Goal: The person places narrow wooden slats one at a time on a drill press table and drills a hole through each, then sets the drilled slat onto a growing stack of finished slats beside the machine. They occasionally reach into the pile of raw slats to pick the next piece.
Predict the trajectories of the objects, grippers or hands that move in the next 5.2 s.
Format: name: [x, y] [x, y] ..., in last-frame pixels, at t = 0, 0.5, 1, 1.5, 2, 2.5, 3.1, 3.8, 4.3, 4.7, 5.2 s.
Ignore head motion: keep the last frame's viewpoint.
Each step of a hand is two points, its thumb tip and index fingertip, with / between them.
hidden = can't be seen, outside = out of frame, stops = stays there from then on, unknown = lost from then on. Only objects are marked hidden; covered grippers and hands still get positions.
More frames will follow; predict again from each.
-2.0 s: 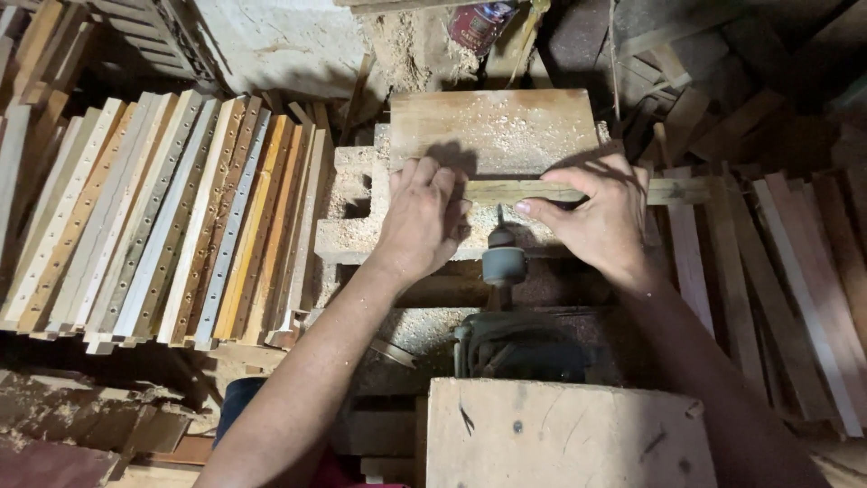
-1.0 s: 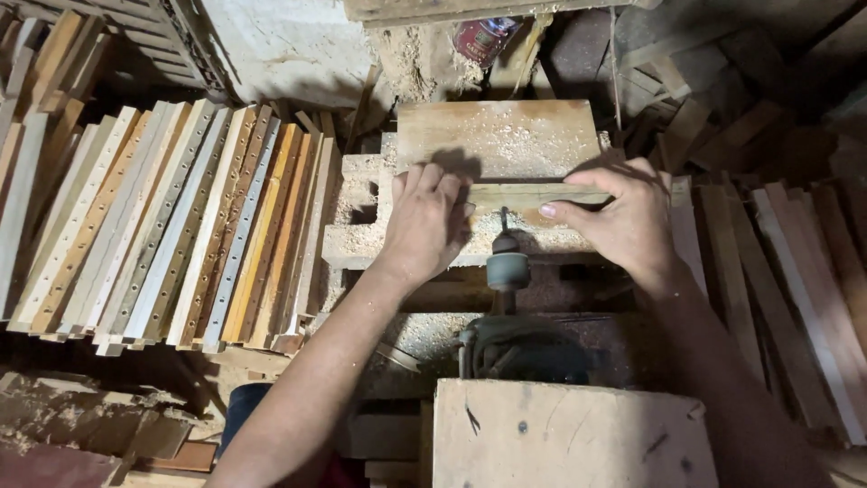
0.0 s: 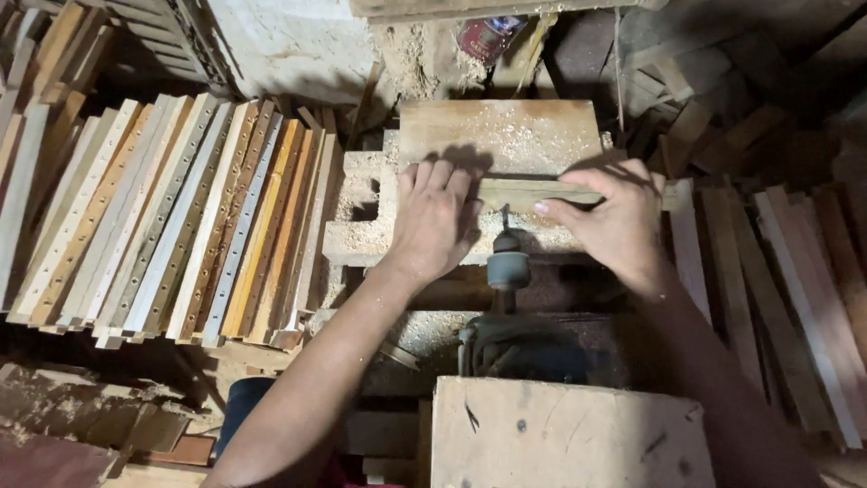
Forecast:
olive-gray wooden slat: [542, 194] [532, 197] [532, 200] [514, 193] [507, 199] [490, 189] [484, 199] [460, 194] [460, 199] [443, 190] [438, 196]
left hand: [475, 224]/[466, 193] [474, 217]/[457, 200] [476, 224]/[460, 202] [469, 216]/[455, 198] [472, 220]/[458, 200] [457, 225]/[447, 197] [471, 218]/[458, 201] [467, 216]/[457, 203] [471, 222]/[458, 206] [463, 219]/[456, 198] [473, 221]/[462, 199]
right hand: [540, 205]/[561, 183] [526, 212]/[547, 187] [526, 214]/[548, 190] [543, 207]/[562, 184] [545, 213]/[563, 190] [543, 208]/[559, 181] [542, 216]/[557, 190] [535, 210]/[550, 184] [539, 213]/[551, 188] [527, 209]/[537, 181] [527, 215]/[534, 191]

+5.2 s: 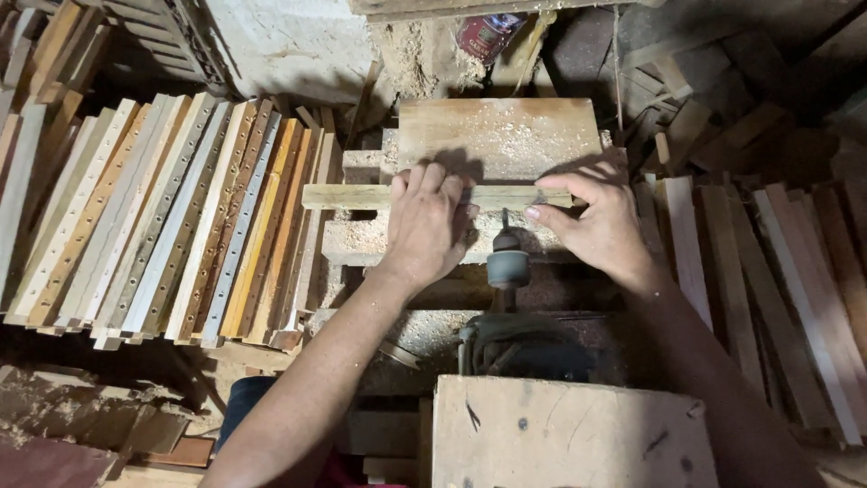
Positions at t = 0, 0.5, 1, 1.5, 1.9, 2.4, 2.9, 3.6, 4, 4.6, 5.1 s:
olive-gray wooden slat: [438, 197] [426, 192] [415, 192] [415, 198] [401, 191] [392, 194] [391, 197] [420, 183] [388, 204] [132, 209] [118, 213]
left hand: [472, 222]/[461, 199] [458, 226]/[445, 199] [472, 219]/[460, 201] [473, 222]/[461, 202] [462, 218]/[452, 194] [468, 216]/[458, 198] [469, 221]/[459, 202] [408, 237]/[388, 184] [390, 274]/[356, 207] [153, 298]/[98, 278] [107, 275]/[88, 279]
right hand: [527, 215]/[534, 191] [530, 203]/[537, 173] [527, 210]/[537, 185] [530, 215]/[537, 189] [528, 207]/[528, 181] [525, 209]/[527, 187] [527, 212]/[528, 193] [531, 180]/[535, 154] [512, 192]/[508, 200] [140, 143]/[175, 151] [150, 150]/[180, 148]

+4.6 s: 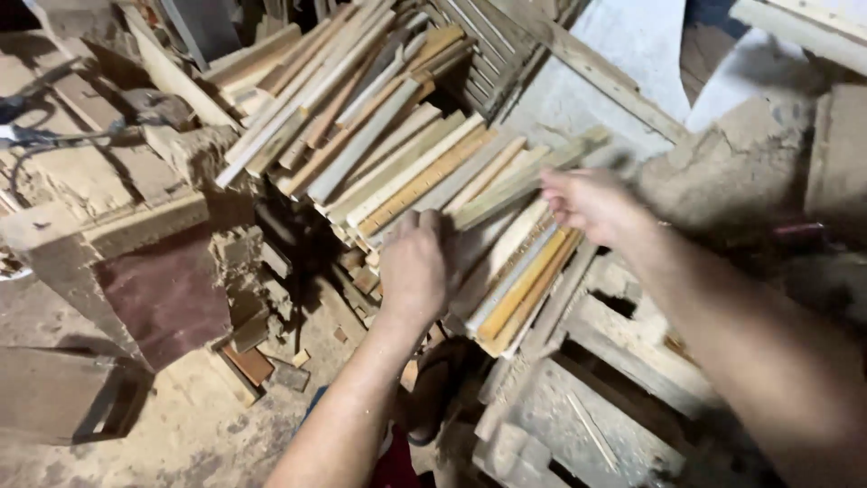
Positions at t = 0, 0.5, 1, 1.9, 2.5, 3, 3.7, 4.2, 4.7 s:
olive-gray wooden slat: [488, 203] [447, 190] [434, 184] stops
pale yellow wooden slat: hidden hidden hidden outside outside [828, 396] outside outside outside
left hand: [452, 269]/[434, 233] [424, 231]/[409, 225] [660, 322]/[657, 304] outside outside [694, 348]/[713, 322] [731, 368]/[723, 348] [728, 372]/[722, 353] [734, 375]/[722, 360]
right hand: [540, 171]/[543, 185] [495, 163]/[510, 172] [748, 328]/[747, 314] outside outside outside [802, 408]/[833, 400] stops

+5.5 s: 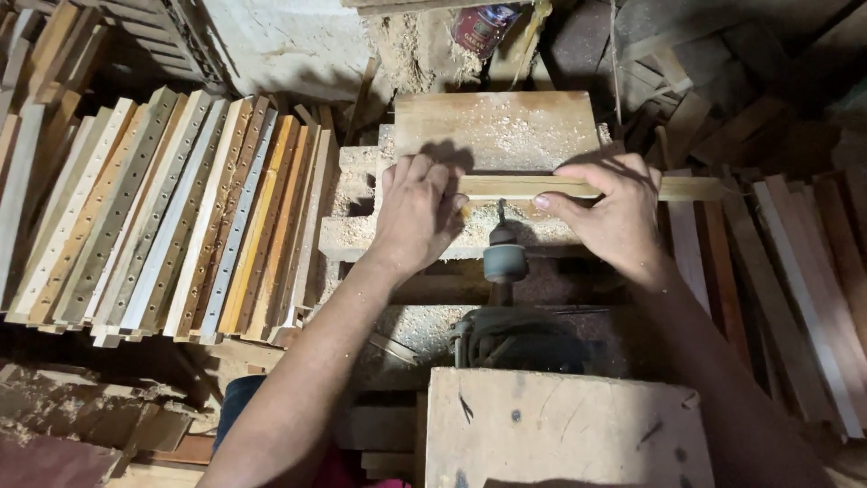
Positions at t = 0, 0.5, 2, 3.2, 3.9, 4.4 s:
pale yellow wooden slat: [585, 187] [585, 189] [564, 188] [544, 184] [532, 184] [539, 186]
left hand: [461, 207]/[451, 198] [464, 212]/[453, 199] [458, 209]/[451, 193] [439, 213]/[434, 189] [432, 205]/[417, 147] [451, 208]/[448, 188]

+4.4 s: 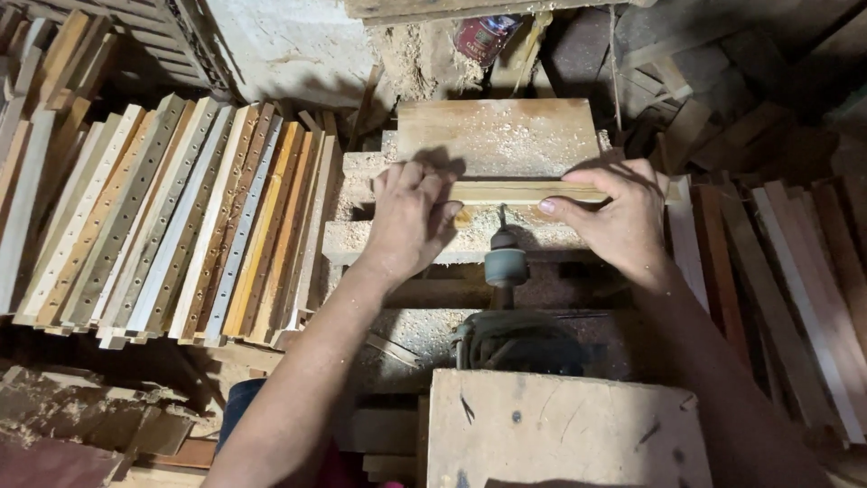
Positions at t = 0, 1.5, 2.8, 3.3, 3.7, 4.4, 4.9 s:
left hand: [452, 213]/[449, 193] [456, 219]/[447, 192] [449, 223]/[441, 166] [439, 229]/[438, 165] [437, 226]/[434, 164] [449, 212]/[443, 186] [449, 216]/[439, 187]
right hand: [546, 206]/[566, 180] [549, 205]/[571, 178] [555, 203]/[578, 179] [557, 203]/[579, 178] [562, 203]/[586, 175] [549, 201]/[570, 178] [549, 205]/[570, 180]

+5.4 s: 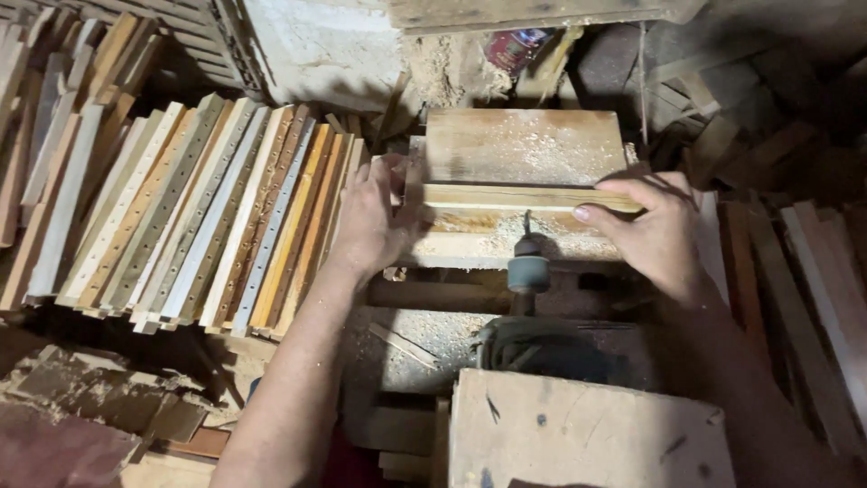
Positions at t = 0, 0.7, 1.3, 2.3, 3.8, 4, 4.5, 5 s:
pale yellow wooden slat: [549, 198] [543, 198] [545, 197] [549, 196] [552, 203] [550, 204] [519, 200] [511, 202]
left hand: [434, 216]/[406, 168] [422, 216]/[413, 172] [431, 225]/[415, 173] [428, 214]/[423, 176] [470, 226]/[459, 204] [468, 224]/[460, 205] [487, 225]/[478, 198] [484, 232]/[476, 205]
right hand: [579, 216]/[600, 189] [586, 206]/[606, 187] [589, 207]/[610, 185] [589, 211]/[616, 184] [583, 216]/[605, 193] [583, 217]/[606, 194] [565, 214]/[585, 193] [564, 216]/[584, 196]

